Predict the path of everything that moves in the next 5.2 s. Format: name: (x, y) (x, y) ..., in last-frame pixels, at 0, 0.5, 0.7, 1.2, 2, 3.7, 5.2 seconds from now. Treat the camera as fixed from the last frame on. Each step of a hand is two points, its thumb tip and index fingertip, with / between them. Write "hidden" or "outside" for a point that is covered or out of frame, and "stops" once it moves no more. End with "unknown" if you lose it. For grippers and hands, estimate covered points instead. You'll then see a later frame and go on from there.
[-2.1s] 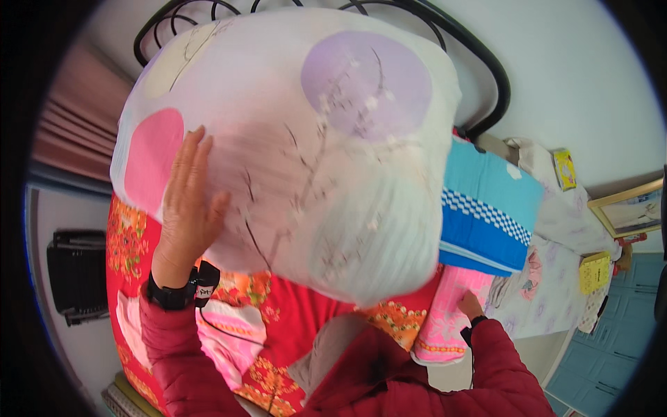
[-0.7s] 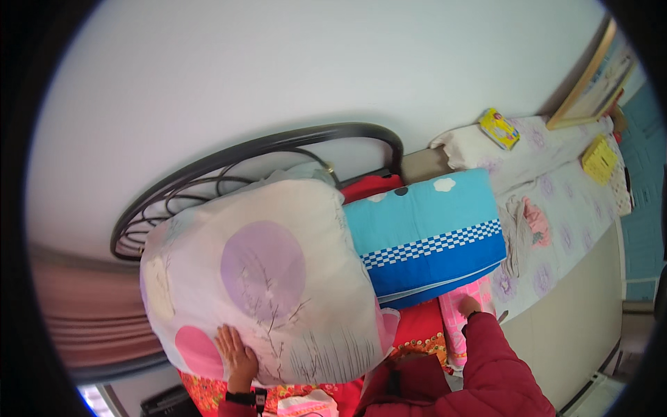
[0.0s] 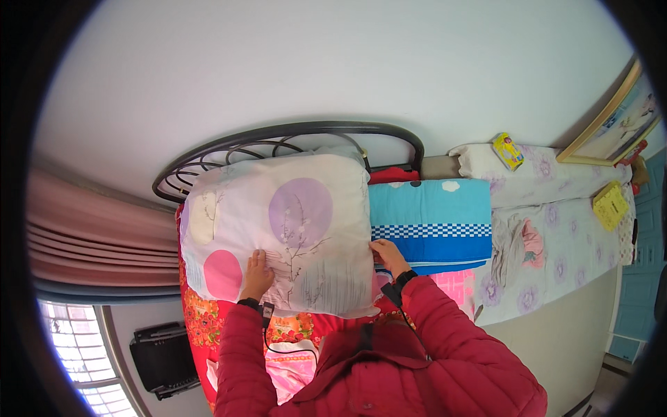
white sheet with colored circles and branches: (279, 235) (279, 235) (279, 235) (282, 229) (276, 238) (205, 301) (216, 310)
pink floral pillow towel: (213, 373) (213, 373) (213, 373) (213, 373) (213, 373) (213, 373) (237, 384)
left hand: (269, 270)/(262, 251) (281, 265)/(271, 247) (284, 266)/(276, 248) (283, 265)/(276, 248) (281, 265)/(273, 247) (187, 342)/(183, 338) (262, 361)/(259, 361)
right hand: (371, 241)/(369, 246) (383, 237)/(383, 243) (387, 236)/(388, 242) (387, 237)/(389, 242) (355, 268)/(360, 271) (317, 241)/(319, 238) (309, 281)/(311, 281)

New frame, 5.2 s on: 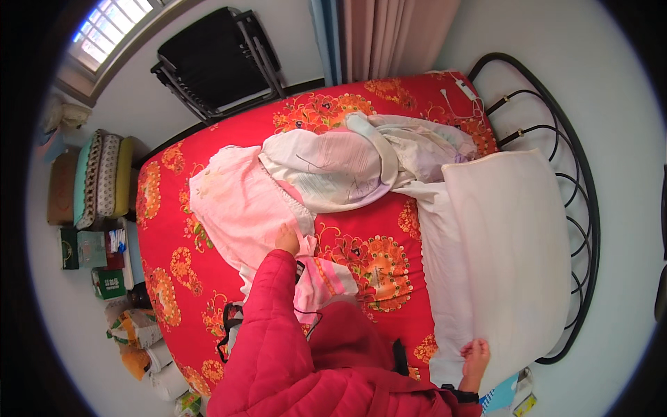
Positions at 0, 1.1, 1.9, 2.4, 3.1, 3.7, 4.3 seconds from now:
pink floral pillow towel: (242, 208) (243, 206) (376, 266) (378, 281) (373, 266) (358, 259) (367, 262)
white ruffled embroidered pillowcase: (300, 216) (273, 225) (368, 203) (418, 254) (408, 233) stops
left hand: (295, 238)/(290, 230) (261, 233)/(258, 227) (366, 237)/(362, 230) (355, 220)/(352, 217) (291, 181)/(287, 180) (316, 242)/(307, 230) (326, 241)/(317, 227)
right hand: (477, 341)/(476, 342) (393, 321)/(398, 309) (412, 341)/(414, 337) (424, 365)/(421, 361) (430, 310)/(431, 313) (399, 317)/(406, 317) (391, 307)/(390, 312)

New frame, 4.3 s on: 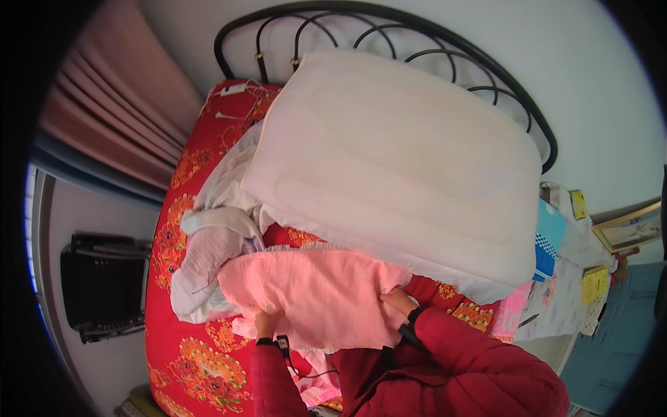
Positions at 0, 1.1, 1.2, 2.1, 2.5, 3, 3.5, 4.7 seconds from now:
pink floral pillow towel: (318, 297) (414, 142) (412, 150) (410, 152) (419, 167) (442, 169) (471, 66) (395, 166)
white ruffled embroidered pillowcase: (313, 247) (563, 305) (518, 268) (505, 269) (505, 269) (505, 269) (505, 269) hidden
left hand: (283, 314)/(268, 312) (292, 100)/(265, 97) (300, 119)/(281, 113) (269, 157)/(272, 163) (260, 188)/(262, 186) (206, 141)/(218, 129) outside (222, 201)/(218, 198)
right hand: (381, 296)/(386, 298) (547, 162)/(539, 152) (533, 176)/(532, 168) (524, 209)/(521, 209) (531, 235)/(528, 233) (570, 248)/(568, 236) (615, 157)/(615, 145) (515, 236)/(514, 225)

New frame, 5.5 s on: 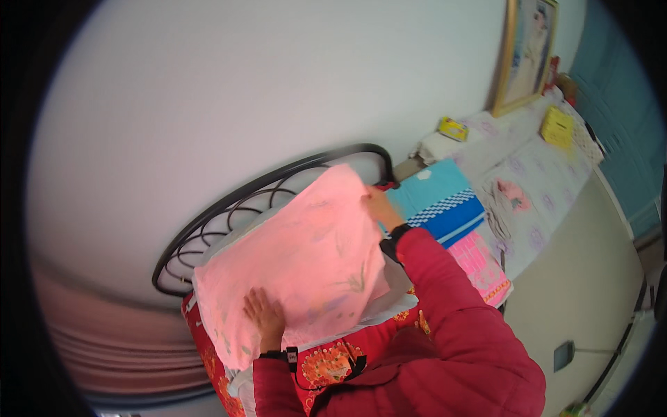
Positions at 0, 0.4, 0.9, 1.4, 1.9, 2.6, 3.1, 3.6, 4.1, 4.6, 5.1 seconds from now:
pink floral pillow towel: (292, 266) (293, 276) (292, 279) (290, 283) (276, 296) (296, 277) (288, 272) stops
left hand: (275, 304)/(259, 290) (274, 306)/(257, 291) (282, 303)/(265, 290) (285, 302)/(267, 290) (290, 322)/(272, 312) (240, 364)/(240, 361) (245, 318)/(231, 311) (268, 296)/(253, 283) (281, 303)/(266, 293) (286, 365)/(276, 364) (307, 380)/(298, 381)
right hand: (360, 200)/(359, 194) (373, 242)/(372, 233) (390, 249)/(392, 237) (396, 256)/(397, 243) (384, 240)/(381, 227) (327, 249)/(320, 235) (315, 260)/(310, 245) (312, 263)/(306, 247) (330, 251)/(321, 237) (293, 284)/(282, 274) (292, 279)/(279, 267)

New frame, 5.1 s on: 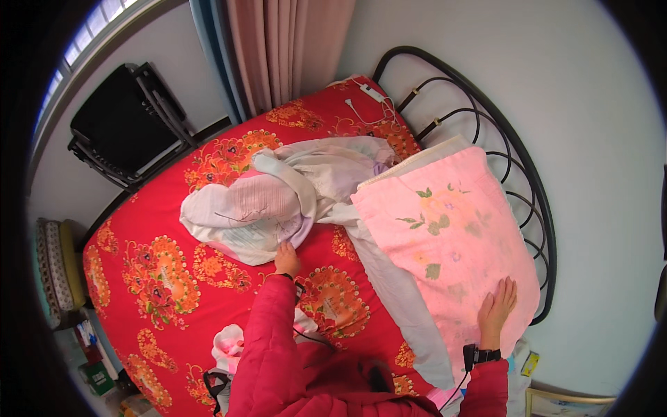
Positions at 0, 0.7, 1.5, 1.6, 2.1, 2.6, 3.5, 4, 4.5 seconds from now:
white sheet with colored circles and branches: (273, 198) (272, 195) (368, 335) (383, 343) (392, 343) (362, 336) (310, 350) (428, 374) (462, 390)
left hand: (295, 257)/(290, 245) (263, 241)/(264, 241) (404, 349)/(402, 344) (419, 361)/(416, 354) (348, 262)/(364, 276) (319, 239)/(328, 236) (238, 261)/(247, 249) (327, 289)/(327, 286) (344, 298)/(353, 284)
right hand: (490, 295)/(502, 280) (490, 294)/(502, 280) (427, 324)/(415, 306) (432, 331)/(418, 314) (430, 384)/(425, 378) (410, 397)/(410, 392) (376, 355)/(368, 344) (521, 404)/(523, 392) outside/(555, 410)

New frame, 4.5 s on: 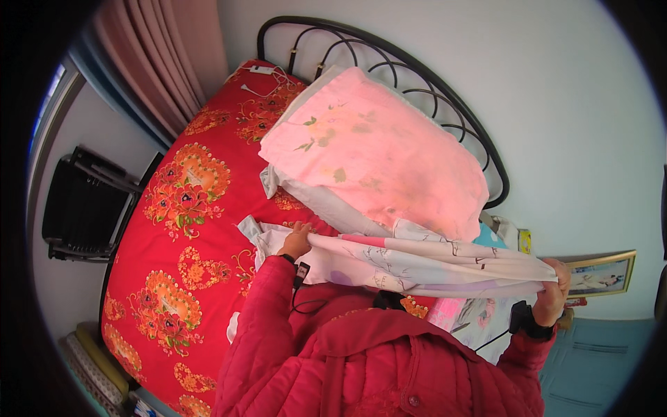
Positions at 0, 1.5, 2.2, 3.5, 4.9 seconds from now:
white sheet with colored circles and branches: (406, 266) (264, 238) (410, 214) (478, 194) (458, 160)
right hand: (545, 277)/(545, 267) (442, 318)/(438, 306) (562, 271)/(560, 271) (596, 290)/(596, 281) (607, 272)/(604, 268)

